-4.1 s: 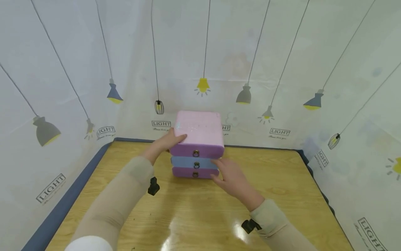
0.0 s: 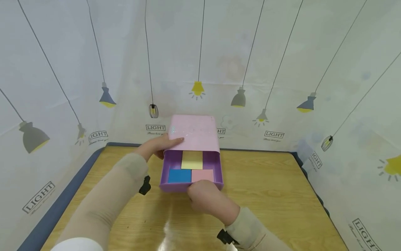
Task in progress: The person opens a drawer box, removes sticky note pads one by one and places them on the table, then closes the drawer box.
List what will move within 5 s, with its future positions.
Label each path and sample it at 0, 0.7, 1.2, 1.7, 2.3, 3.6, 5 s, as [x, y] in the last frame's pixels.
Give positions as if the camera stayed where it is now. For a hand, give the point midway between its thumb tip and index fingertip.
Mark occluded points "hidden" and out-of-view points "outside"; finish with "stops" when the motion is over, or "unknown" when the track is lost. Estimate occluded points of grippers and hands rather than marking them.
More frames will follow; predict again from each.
right hand: [196, 194] [195, 196] [194, 197] [195, 198] [198, 197] [202, 169] [203, 168]

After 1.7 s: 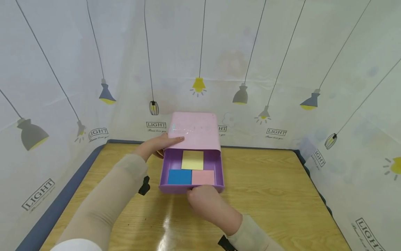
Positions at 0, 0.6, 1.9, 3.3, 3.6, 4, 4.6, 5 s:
right hand: [196, 197] [199, 196] [202, 167] [204, 166] [204, 166] [203, 163] [200, 160] [200, 160]

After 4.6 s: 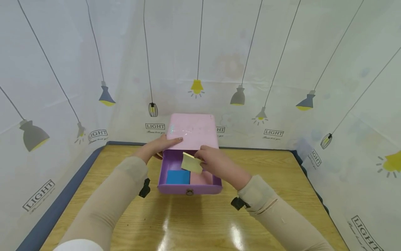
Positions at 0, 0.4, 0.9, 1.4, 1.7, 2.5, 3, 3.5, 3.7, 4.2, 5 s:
yellow sticky note pad: [192, 163] [192, 163] [195, 160] [208, 154] [217, 156] [234, 164] [234, 171] [234, 176] [233, 177] [233, 180] [230, 182]
right hand: [199, 160] [198, 160] [202, 157] [212, 156] [222, 155] [238, 161] [237, 169] [236, 174] [234, 176] [234, 178] [231, 184]

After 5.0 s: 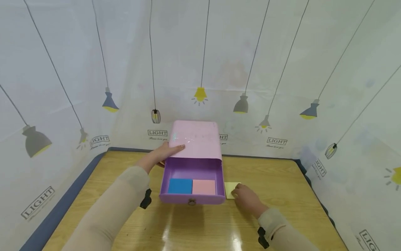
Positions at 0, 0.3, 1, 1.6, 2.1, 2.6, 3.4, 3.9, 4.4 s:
yellow sticky note pad: [233, 190] [233, 189] [232, 176] [232, 172] stops
right hand: [234, 193] [233, 190] [231, 179] [230, 176] stops

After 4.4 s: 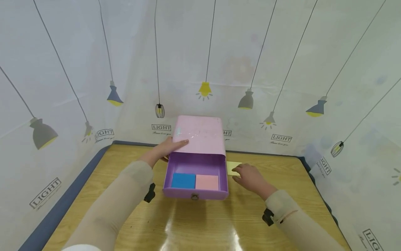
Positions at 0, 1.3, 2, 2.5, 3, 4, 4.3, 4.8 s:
blue sticky note pad: [184, 181] [184, 181] [184, 181] [184, 181] [184, 180] [184, 180] [192, 176] [215, 167]
right hand: [232, 172] [212, 173] [194, 171] [191, 176] [190, 176] [195, 176] [202, 168] [225, 162]

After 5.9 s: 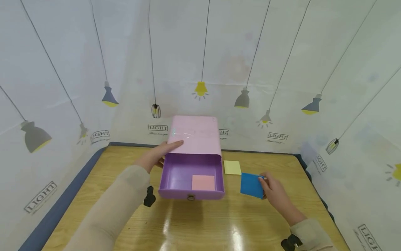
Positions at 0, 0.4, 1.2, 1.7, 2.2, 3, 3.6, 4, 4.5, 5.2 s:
blue sticky note pad: [253, 185] [255, 193] [254, 200] [252, 197] [253, 185] [249, 173] [247, 169] stops
right hand: [255, 176] [255, 183] [254, 191] [248, 196] [248, 185] [244, 173] [242, 169] stops

